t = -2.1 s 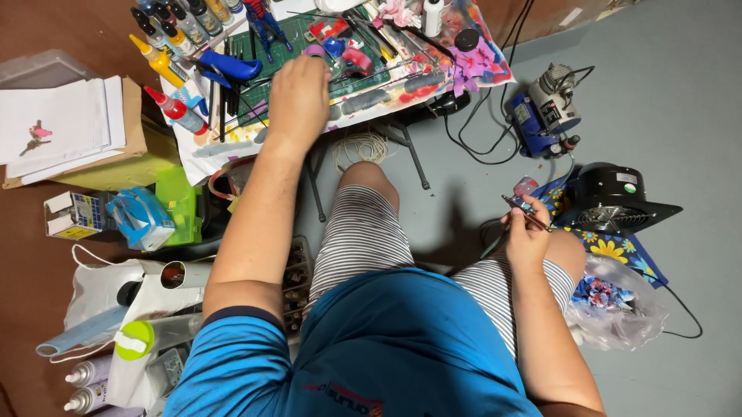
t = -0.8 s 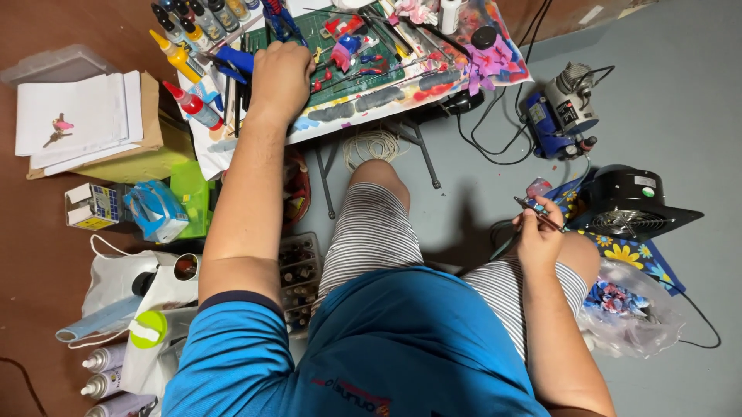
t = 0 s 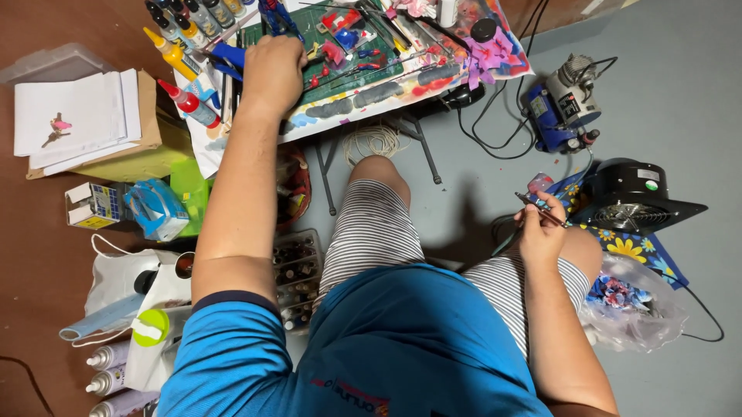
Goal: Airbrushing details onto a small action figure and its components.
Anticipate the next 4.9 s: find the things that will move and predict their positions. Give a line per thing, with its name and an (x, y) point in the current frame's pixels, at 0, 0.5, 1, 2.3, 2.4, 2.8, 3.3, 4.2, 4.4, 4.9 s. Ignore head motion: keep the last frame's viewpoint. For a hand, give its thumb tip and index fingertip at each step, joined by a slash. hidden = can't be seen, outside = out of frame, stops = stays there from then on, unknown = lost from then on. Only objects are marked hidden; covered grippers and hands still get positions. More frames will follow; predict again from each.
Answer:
airbrush with paint cup: (539, 208) (540, 209) (546, 211) (570, 214) (589, 212) (597, 204) (589, 205) stops
clip stick with small red part: hidden hidden hidden (503, 115) (500, 147) (518, 179) stops
left hand: (287, 61)/(297, 72) (321, 44)/(324, 52) (384, 65)/(396, 62) (484, 124)/(483, 131) (491, 155)/(492, 159) (511, 185)/(513, 191) stops
right hand: (532, 205)/(539, 196) (533, 205)/(541, 196) (536, 207)/(542, 198) (562, 205)/(574, 196) (578, 204)/(593, 192) (587, 197)/(598, 185) (581, 198)/(591, 188) (576, 197)/(586, 191) stops

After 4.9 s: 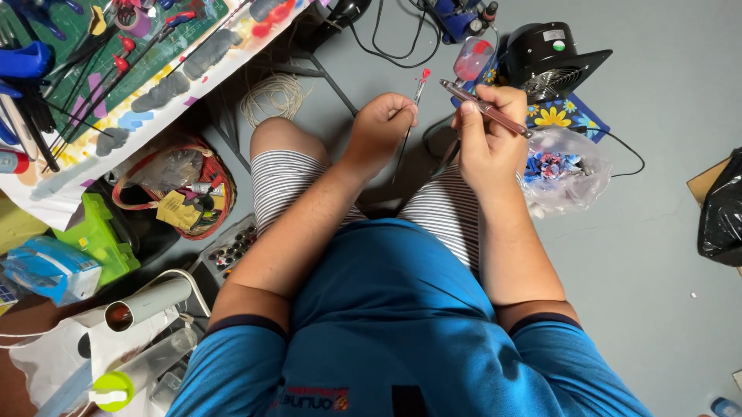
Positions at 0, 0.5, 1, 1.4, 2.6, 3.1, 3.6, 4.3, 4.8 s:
airbrush with paint cup: (485, 108) (487, 106) (485, 108) (482, 112) (492, 114) (485, 117) (488, 116) (498, 114) (484, 112)
clip stick with small red part: (415, 101) (416, 101) (416, 103) (415, 103) (400, 92) (401, 92) (400, 94) (400, 90) (408, 98)
left hand: (410, 111)/(416, 115) (410, 113)/(416, 118) (409, 114)/(415, 120) (409, 113)/(415, 122) (391, 97)/(395, 98) (391, 98)/(395, 98) (391, 99)/(396, 99) (389, 100)/(393, 96) (401, 109)/(409, 109)
right hand: (472, 102)/(480, 91) (474, 100)/(484, 89) (475, 103)/(484, 93) (473, 106)/(483, 95) (476, 110)/(482, 95) (470, 114)/(480, 106) (471, 113)/(483, 106) (482, 109)/(492, 88) (469, 108)/(476, 96)

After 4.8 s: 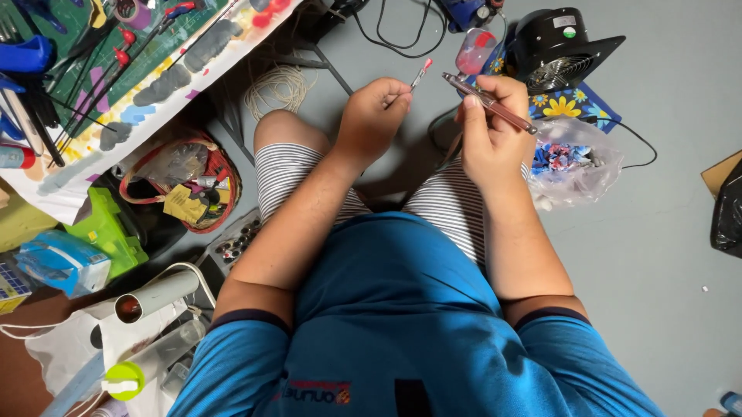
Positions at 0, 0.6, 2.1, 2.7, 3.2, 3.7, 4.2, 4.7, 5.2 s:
airbrush with paint cup: (489, 102) (489, 99) (497, 101) (489, 105) (506, 100) (497, 104) (500, 106) (501, 107) (489, 99)
clip stick with small red part: hidden hidden hidden hidden hidden hidden hidden (305, 13) (415, 84)
left hand: (404, 99)/(413, 100) (407, 100)/(415, 99) (404, 102)/(408, 103) (405, 103)/(408, 104) (395, 86)/(394, 81) unknown
right hand: (474, 97)/(481, 85) (474, 97)/(485, 86) (482, 98)/(490, 79) (475, 100)/(486, 92) (492, 93)/(506, 74) (486, 99)/(495, 84) (486, 103)/(497, 82) (488, 103)/(498, 89) (474, 93)/(484, 79)

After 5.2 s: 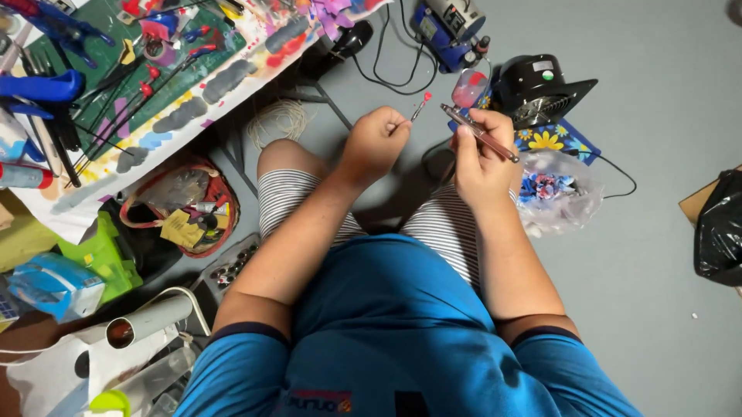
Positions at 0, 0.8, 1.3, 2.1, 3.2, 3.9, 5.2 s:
clip stick with small red part: (412, 118) (410, 123) (404, 122) (406, 122) (406, 124) (404, 122) (389, 114)
left hand: (404, 127)/(402, 134) (403, 131)/(402, 139) (398, 129)/(397, 137) (400, 128)/(396, 135) (401, 130)/(396, 136) (397, 125)/(389, 138) (381, 114)/(383, 118)
right hand: (465, 126)/(473, 115) (464, 126)/(472, 120) (468, 128)/(476, 112) (465, 129)/(473, 121) (465, 128)/(474, 122) (465, 130)/(473, 121) (456, 142)/(468, 134)

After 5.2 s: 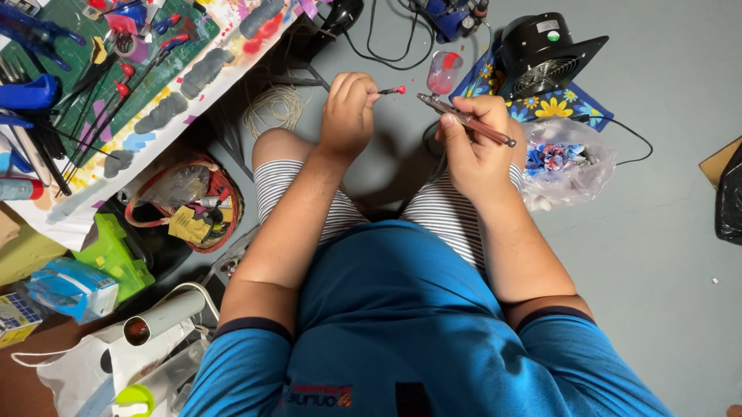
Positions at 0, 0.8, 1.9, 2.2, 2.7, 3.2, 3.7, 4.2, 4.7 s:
airbrush with paint cup: (466, 119) (488, 112) (463, 114) (469, 112) (445, 114) (447, 108) (572, 52) (620, 164) (601, 159)
clip stick with small red part: (378, 93) (381, 92) (386, 100) (375, 93) outside outside hidden hidden hidden
left hand: (370, 93)/(372, 97) (371, 96)/(375, 95) (370, 107)/(380, 105) (367, 97)/(369, 96) (213, 44)/(217, 31) (214, 22)/(211, 22) (227, 38)/(217, 23) (308, 194)/(308, 185) (296, 200)/(296, 183)
right hand: (449, 118)/(461, 108) (470, 109)/(477, 90) (449, 112)/(460, 103) (450, 106)/(457, 89) (438, 114)/(424, 111) (442, 106)/(426, 102) (572, 32)/(562, 20) (618, 161)/(623, 158) (588, 169)/(589, 172)

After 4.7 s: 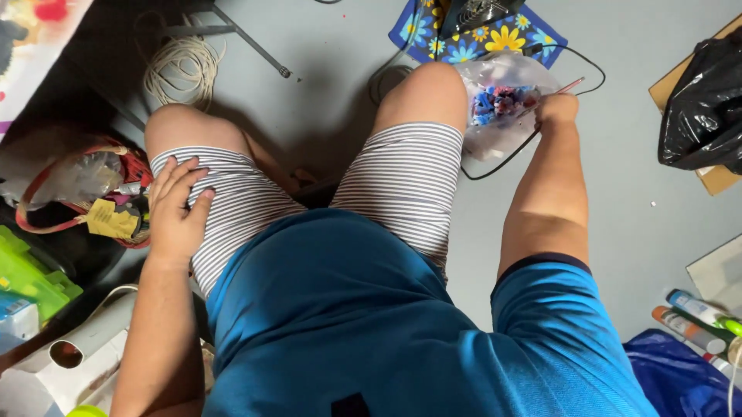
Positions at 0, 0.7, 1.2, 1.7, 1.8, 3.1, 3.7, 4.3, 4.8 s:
airbrush with paint cup: (553, 95) (556, 93) (557, 92) (538, 125) (540, 124) (527, 120) stops
left hand: (211, 194)/(206, 174) (211, 192)/(206, 172) (211, 194)/(207, 174) (211, 192)/(207, 172) (211, 192)/(207, 173) (200, 193)/(199, 176) stops
right hand: (540, 107)/(541, 111) (548, 92)/(548, 99) (551, 88)/(549, 92) (536, 124)/(538, 120) (538, 119)/(542, 114) (523, 115)/(531, 114) (520, 117)/(529, 118) stops

